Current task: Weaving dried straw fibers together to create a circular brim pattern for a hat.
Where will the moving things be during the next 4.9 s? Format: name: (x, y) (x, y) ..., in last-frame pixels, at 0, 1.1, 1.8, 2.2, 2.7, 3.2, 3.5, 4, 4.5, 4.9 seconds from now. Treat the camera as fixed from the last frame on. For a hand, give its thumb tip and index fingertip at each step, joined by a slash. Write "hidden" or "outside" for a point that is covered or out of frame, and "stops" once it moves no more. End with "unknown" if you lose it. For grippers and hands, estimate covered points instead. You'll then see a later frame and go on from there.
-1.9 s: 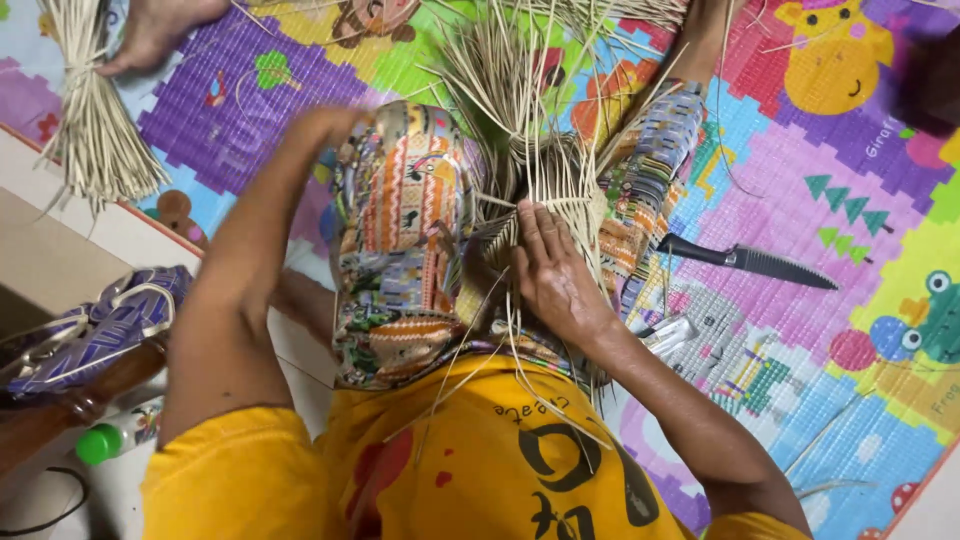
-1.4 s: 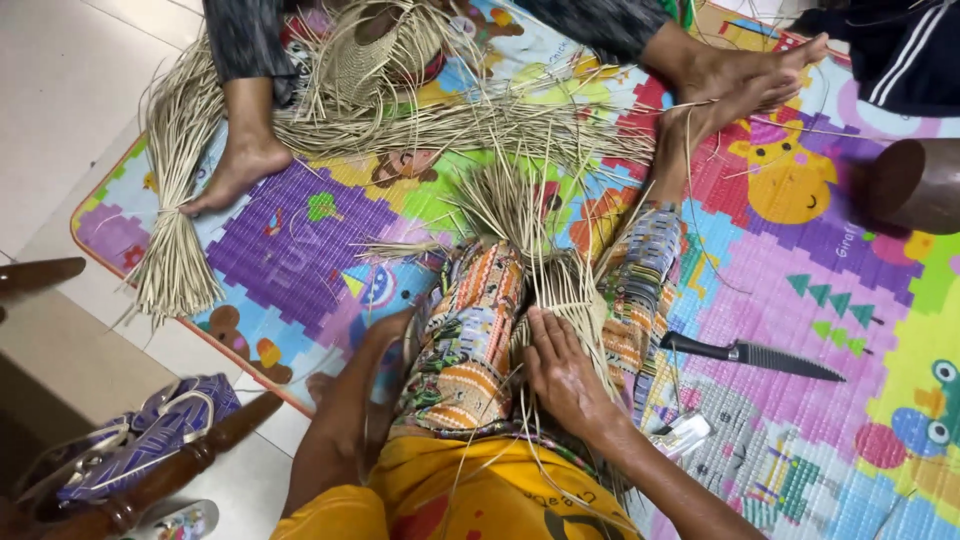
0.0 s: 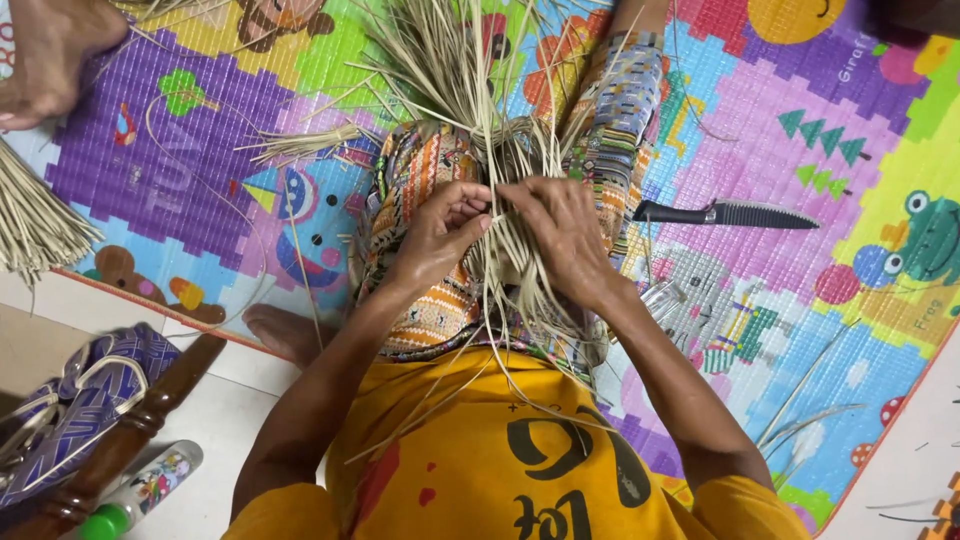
partly woven straw hat with loose fiber ends: (510, 218) (506, 226) (514, 225) (505, 237) (506, 259) (514, 232) (520, 229) (510, 228) (511, 223) (518, 223)
left hand: (487, 220)/(490, 196) (484, 218)/(481, 189) (486, 211)/(487, 178) (480, 213)/(480, 204) (478, 235)/(481, 210) (499, 228)/(481, 181) (500, 233)/(506, 159) (491, 203)/(491, 196) (502, 205)/(495, 182) (507, 201)/(497, 164)
right hand: (544, 219)/(500, 185) (499, 213)/(497, 217) (504, 218)/(507, 207) (500, 256)/(500, 241) (517, 234)/(510, 239) (503, 182)/(509, 174) (551, 208)/(563, 160) (513, 243)/(518, 227) (512, 195)/(513, 189) (512, 187)/(524, 168)

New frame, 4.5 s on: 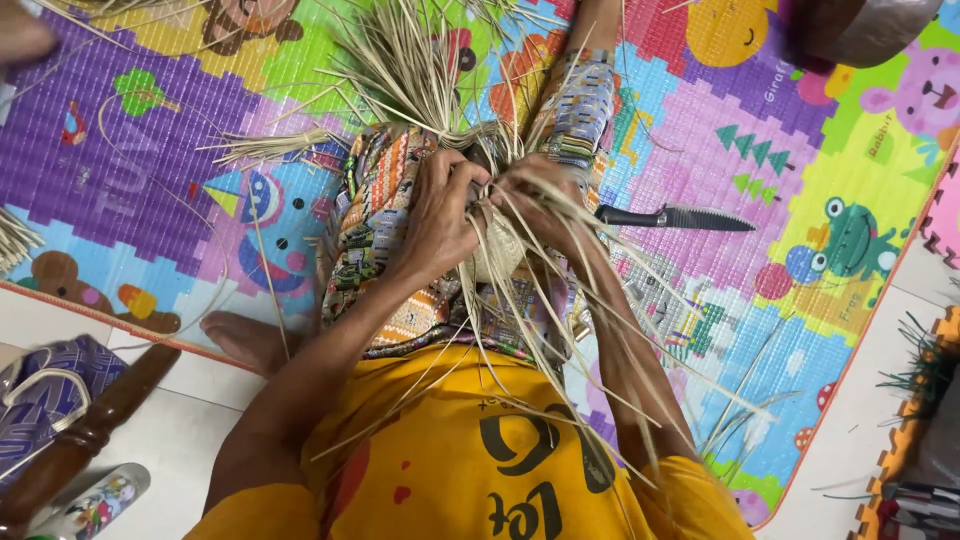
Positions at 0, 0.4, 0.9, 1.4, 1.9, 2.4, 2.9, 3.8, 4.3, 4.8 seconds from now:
partly woven straw hat with loose fiber ends: (495, 222) (502, 222) (504, 229) (505, 228) (508, 231) (495, 240) (517, 223) (504, 210) (516, 220) (515, 229)
left hand: (486, 204)/(480, 181) (490, 201)/(480, 164) (493, 207)/(524, 155) (498, 200)/(495, 195) (500, 204)/(490, 186) (495, 228)/(489, 189) (518, 204)/(530, 173) (508, 212)/(509, 190) (501, 205)/(507, 194) (500, 209)/(506, 187)
right hand: (496, 195)/(496, 189) (496, 187)/(508, 168) (496, 204)/(509, 199) (523, 190)/(523, 181) (505, 191)/(510, 181) (516, 212)/(512, 199) (550, 196)/(547, 168) (526, 205)/(519, 183) (533, 227)/(530, 215) (527, 201)/(530, 185)

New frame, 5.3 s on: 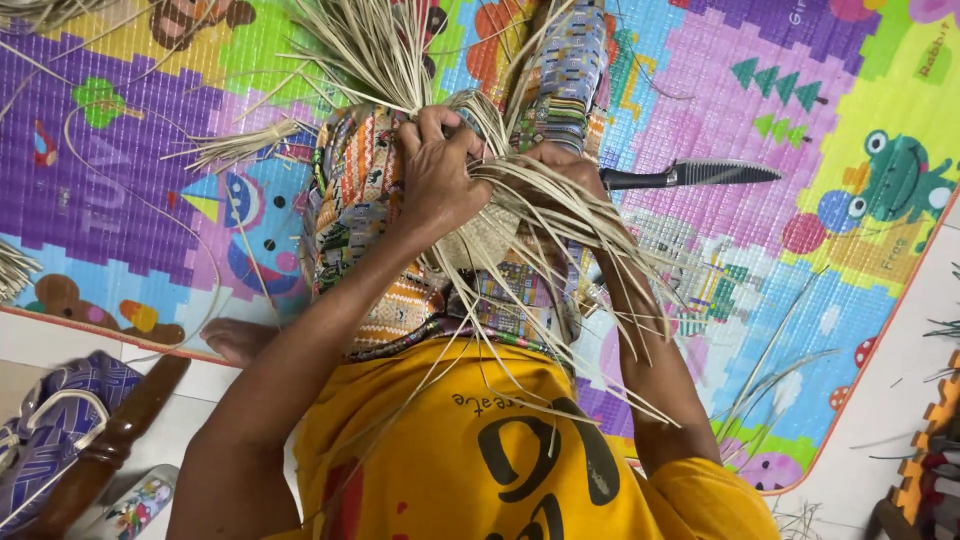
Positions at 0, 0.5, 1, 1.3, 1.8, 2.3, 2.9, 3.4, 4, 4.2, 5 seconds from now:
partly woven straw hat with loose fiber ends: (483, 204) (485, 200) (485, 203) (485, 205) (486, 211) (484, 211) (483, 212) (485, 211) (476, 214) (484, 210) (455, 209)
left hand: (474, 182)/(471, 165) (486, 176)/(476, 167) (489, 172)/(483, 163) (493, 175)/(485, 169) (480, 187)/(485, 164) (488, 188)/(481, 168) (494, 185)/(476, 169) (491, 190)/(483, 181) (513, 168)/(484, 158) (505, 176)/(483, 143) (488, 152)/(464, 120)
right hand: (524, 185)/(518, 172) (499, 154)/(498, 149) (548, 197)/(543, 167) (549, 176)/(528, 161) (535, 215)/(533, 201) (515, 190)/(511, 175) (535, 122)/(537, 117) (511, 165)/(508, 153) (524, 200)/(520, 193) (520, 184)/(513, 173) (461, 240)/(421, 234)

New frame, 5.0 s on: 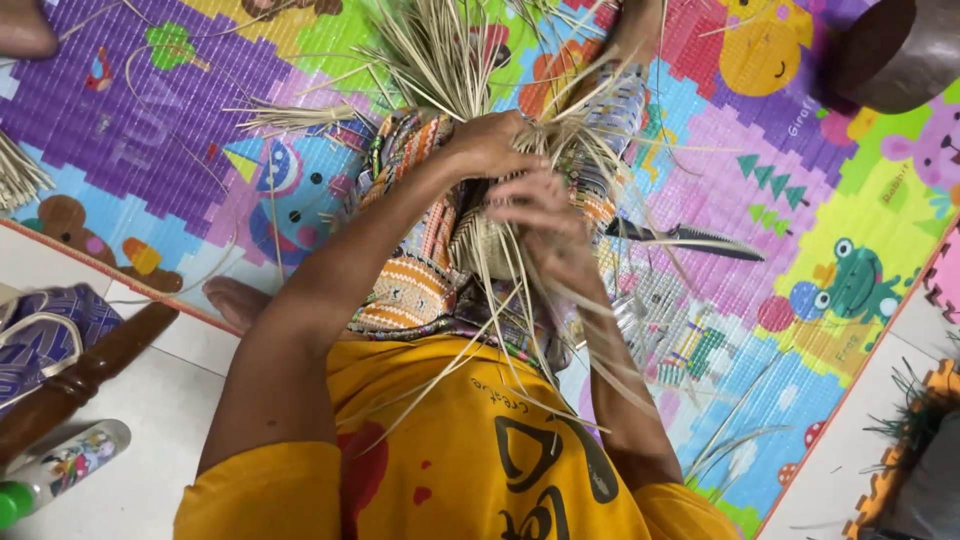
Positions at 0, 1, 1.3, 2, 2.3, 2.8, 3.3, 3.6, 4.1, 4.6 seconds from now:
partly woven straw hat with loose fiber ends: (498, 213) (526, 214) (522, 217) (515, 220) (524, 217) (537, 209) stops
left hand: (542, 166)/(520, 137) (490, 210)/(488, 203) (491, 210)/(479, 201) (482, 216)/(476, 206) (495, 200)/(493, 188) (554, 193)/(556, 197) (534, 174)/(532, 173) (524, 175)/(521, 182) (498, 201)/(500, 203) (496, 201)/(486, 210)
right hand: (519, 229)/(490, 215) (559, 193)/(559, 184) (554, 196)/(554, 183) (554, 202)/(555, 197) (551, 187)/(557, 193) (639, 110)/(644, 106) (579, 176)/(573, 173) (580, 202)/(566, 193) (583, 212)/(562, 205) (575, 191)/(572, 191)

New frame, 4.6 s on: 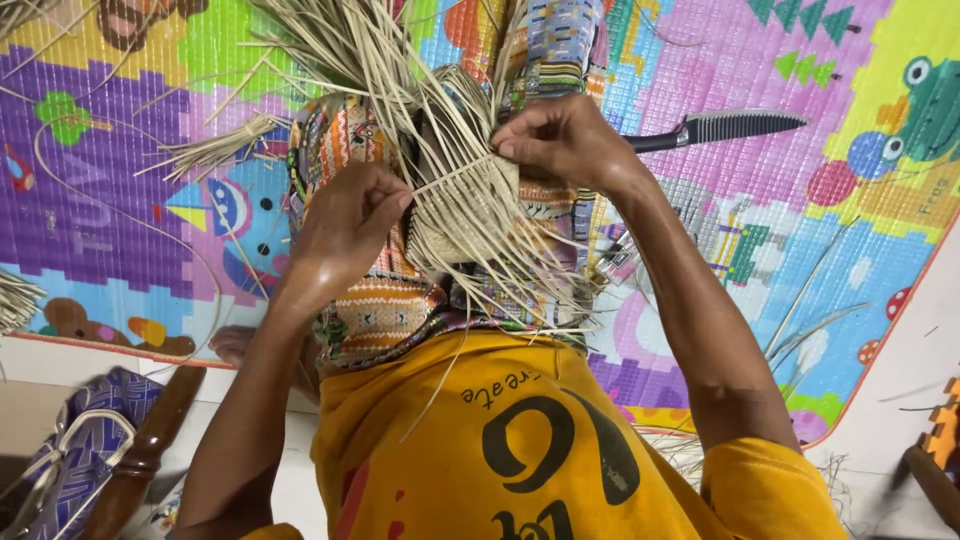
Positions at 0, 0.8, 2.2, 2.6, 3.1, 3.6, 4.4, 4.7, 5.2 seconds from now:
partly woven straw hat with loose fiber ends: (462, 192) (461, 202) (426, 235) (423, 216) (397, 222) (426, 235) (442, 210) (439, 221) (440, 226)
left hand: (401, 198)/(393, 212) (413, 209)/(407, 214) (391, 217)/(402, 203) (391, 204)/(390, 186) (294, 219)/(295, 204) (302, 273)/(299, 254) (403, 198)/(397, 204) (399, 213)/(391, 216) (403, 211)/(391, 219)
right hand: (502, 147)/(500, 148) (499, 153)/(506, 159) (453, 302)/(456, 271) (392, 232)/(385, 217) (394, 201)/(400, 206) (398, 238)/(401, 234) (475, 223)/(472, 194) (414, 218)/(406, 203) (426, 245)/(417, 241)

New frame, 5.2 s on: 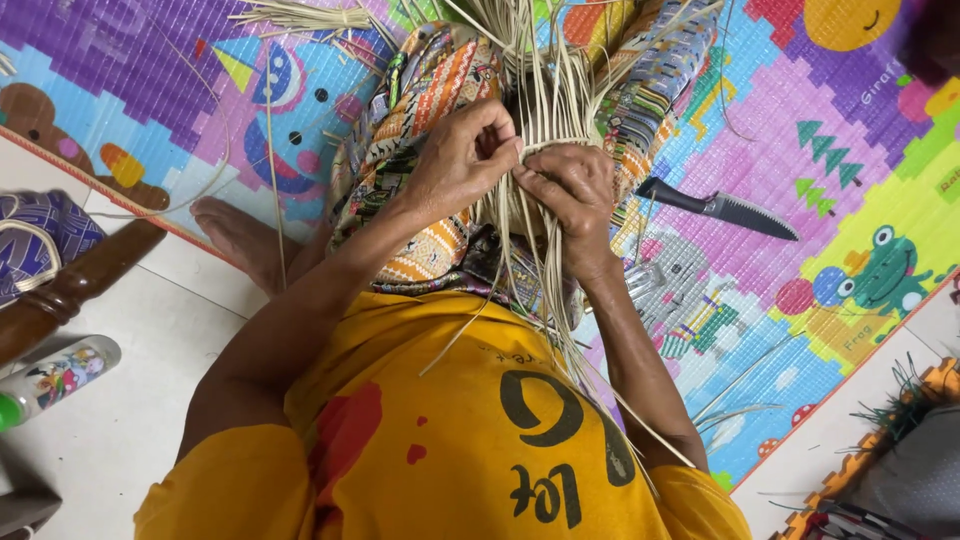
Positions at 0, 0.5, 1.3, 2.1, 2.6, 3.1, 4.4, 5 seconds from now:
partly woven straw hat with loose fiber ends: (543, 177) (557, 166) (551, 175) (553, 184) (554, 174) (561, 178) (556, 175) (572, 166)
left hand: (515, 149)/(504, 150) (513, 150)/(525, 93) (527, 146)/(527, 119) (541, 147)/(550, 124) (551, 147)/(540, 111) (551, 143)/(543, 86) (548, 133)/(544, 127) (557, 150)/(555, 129)
right hand: (517, 190)/(514, 182) (590, 81)/(610, 46) (553, 147)/(548, 147) (560, 150)/(561, 150) (555, 138)/(562, 138) (577, 123)/(578, 124) (567, 154)/(579, 155) (623, 99)/(637, 74)

